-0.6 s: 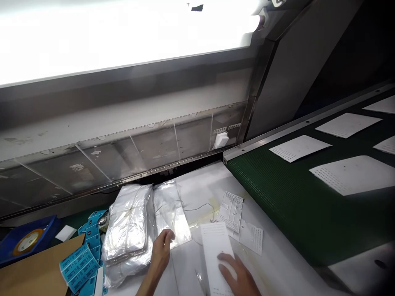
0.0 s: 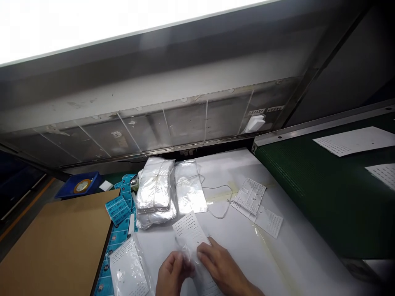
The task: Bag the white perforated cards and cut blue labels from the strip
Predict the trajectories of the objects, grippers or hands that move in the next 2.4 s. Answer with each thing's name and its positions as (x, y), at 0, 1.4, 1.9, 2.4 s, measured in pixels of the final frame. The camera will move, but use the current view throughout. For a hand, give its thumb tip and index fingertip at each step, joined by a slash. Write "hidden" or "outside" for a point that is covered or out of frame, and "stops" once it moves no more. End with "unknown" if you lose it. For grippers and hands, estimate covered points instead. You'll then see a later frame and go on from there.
white perforated card: (195, 245) (200, 264) (196, 277) (196, 278)
clear plastic bag: (187, 261) (184, 259) (191, 254) (193, 258)
left hand: (181, 252)/(185, 262) (177, 251)/(181, 241) (173, 268)/(178, 264) (169, 264)/(176, 259)

